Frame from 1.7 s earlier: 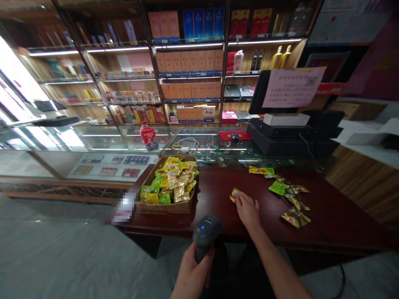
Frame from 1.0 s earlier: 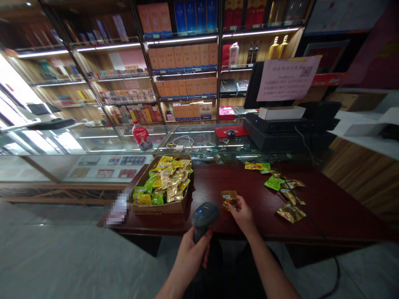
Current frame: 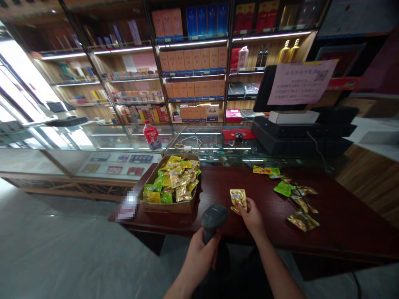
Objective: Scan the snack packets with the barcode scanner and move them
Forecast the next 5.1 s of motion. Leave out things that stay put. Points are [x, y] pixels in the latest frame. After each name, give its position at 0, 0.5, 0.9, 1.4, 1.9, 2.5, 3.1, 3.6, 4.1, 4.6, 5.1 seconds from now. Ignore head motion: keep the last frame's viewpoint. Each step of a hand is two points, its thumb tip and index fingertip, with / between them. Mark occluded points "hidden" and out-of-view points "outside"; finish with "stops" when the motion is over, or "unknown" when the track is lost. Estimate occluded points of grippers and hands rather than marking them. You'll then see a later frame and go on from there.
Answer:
dark grey barcode scanner: [214, 219] [195, 228] [197, 227] [194, 229] [207, 232] [206, 227] [213, 222] [215, 223] [218, 221] [196, 228] [186, 230]
gold snack packet: [238, 199] [171, 186] hidden hidden hidden hidden hidden hidden hidden hidden hidden
gold snack packet: [303, 221] [303, 221] [303, 221] [303, 221] [275, 211] [236, 211] [235, 210] [235, 211] [234, 209] [214, 180] [174, 179]
left hand: [222, 231]/[216, 240] [204, 242]/[203, 249] [204, 241]/[203, 247] [203, 245]/[201, 252] [217, 248]/[214, 253] [216, 242]/[211, 248] [222, 235]/[217, 244] [223, 235]/[217, 244] [226, 233]/[220, 239] [204, 240]/[201, 249] [194, 240]/[192, 250]
right hand: [238, 203]/[241, 199] [177, 190]/[174, 180] [188, 199]/[182, 193] [184, 204]/[180, 197] [270, 215]/[268, 209] [235, 213]/[239, 199] [233, 216]/[238, 199] [233, 217]/[237, 200] [232, 218]/[235, 201] [216, 184]/[220, 172] [178, 178]/[179, 171]

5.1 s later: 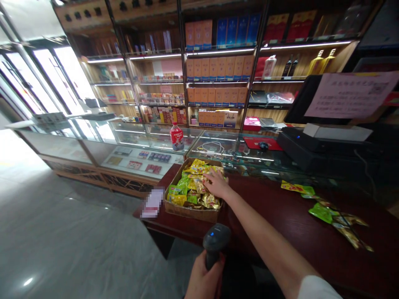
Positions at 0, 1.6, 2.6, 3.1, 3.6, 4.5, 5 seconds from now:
dark grey barcode scanner: [216, 240] hidden [240, 250] [249, 254] [260, 258] [226, 250] [231, 249]
yellow snack packet: [292, 187] [272, 203] [269, 236] [273, 232] [245, 206] [205, 168] hidden
right hand: [204, 181]/[204, 174] [269, 209]/[266, 201] [270, 239]/[261, 230] [281, 233]/[273, 229] unknown

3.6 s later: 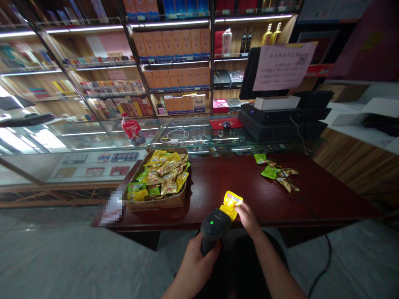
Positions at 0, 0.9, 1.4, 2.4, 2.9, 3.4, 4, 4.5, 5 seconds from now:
dark grey barcode scanner: [215, 227] [187, 231] [192, 229] [199, 212] [211, 216] [214, 217] [187, 222] [185, 223] [196, 220]
yellow snack packet: [208, 190] [152, 161] hidden hidden hidden hidden hidden hidden hidden
green snack packet: [270, 172] [270, 172] [270, 172] [222, 201] [228, 200] [228, 200] [196, 174] [174, 165] [174, 165]
left hand: [222, 243]/[218, 247] [196, 241]/[193, 248] [199, 240]/[197, 252] [205, 224]/[201, 228] [216, 231]/[214, 231] [217, 231]/[216, 233] [196, 232]/[193, 239] [194, 234]/[191, 239] [203, 231]/[200, 240]

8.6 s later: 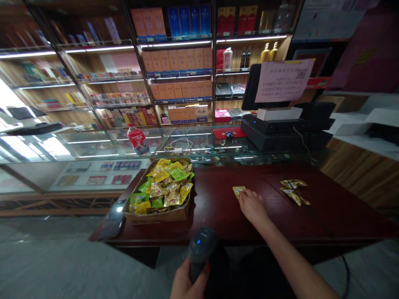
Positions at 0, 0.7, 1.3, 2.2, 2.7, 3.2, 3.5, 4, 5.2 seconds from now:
dark grey barcode scanner: [202, 246] [201, 235] [202, 232] [194, 234] [184, 242] [203, 245] [205, 246] [204, 242] [184, 252]
gold snack packet: [239, 192] [221, 206] [222, 207] [214, 189] hidden hidden hidden hidden hidden
gold snack packet: [294, 197] [294, 197] [294, 197] [294, 197] [294, 197] [295, 202] [232, 210] [226, 210] [151, 176]
left hand: [211, 262]/[207, 269] [212, 250]/[206, 256] [211, 247]/[207, 250] [203, 250]/[199, 257] [193, 256]/[191, 267] [213, 263]/[208, 274] [216, 265]/[210, 272] [215, 261]/[210, 264] [194, 266]/[192, 277]
right hand: [241, 196]/[238, 194] [226, 208]/[231, 196] [222, 214]/[221, 199] [214, 195]/[222, 178] [202, 173]/[204, 166] [267, 190]/[279, 185] [238, 211]/[237, 199] [230, 217]/[235, 198] [157, 180]/[160, 166]

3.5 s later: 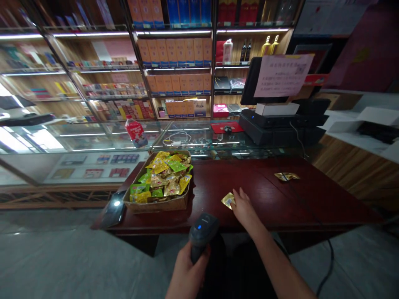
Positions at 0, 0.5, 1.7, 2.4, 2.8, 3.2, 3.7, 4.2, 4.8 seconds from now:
dark grey barcode scanner: [203, 231] [202, 228] [183, 237] [194, 236] [187, 232] [191, 231] [208, 228] [214, 230] [213, 229]
gold snack packet: [229, 200] [222, 199] [150, 166] hidden hidden hidden hidden hidden hidden
gold snack packet: [287, 176] [287, 176] [287, 176] [293, 181] [247, 182] [225, 198] stops
left hand: [213, 247]/[207, 254] [212, 243]/[207, 247] [193, 248]/[191, 258] [200, 248]/[198, 257] [196, 242]/[196, 247] [200, 244]/[196, 254] [217, 243]/[211, 249] [223, 244]/[218, 252] [220, 244]/[218, 249]
right hand: [234, 202]/[233, 190] [226, 206]/[231, 189] [156, 171]/[159, 158] [263, 175]/[271, 171] [234, 197]/[232, 194] [225, 204]/[227, 190] [229, 203]/[229, 189] stops

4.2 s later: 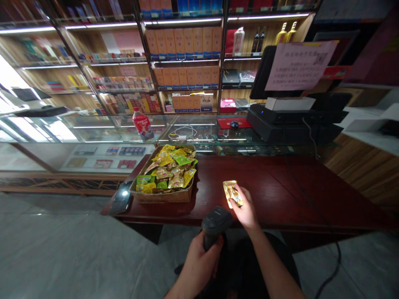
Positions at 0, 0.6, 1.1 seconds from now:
dark grey barcode scanner: [216, 223] [216, 222] [207, 225]
left hand: [225, 237]/[220, 245] [223, 237]/[220, 242] [215, 239]/[211, 246]

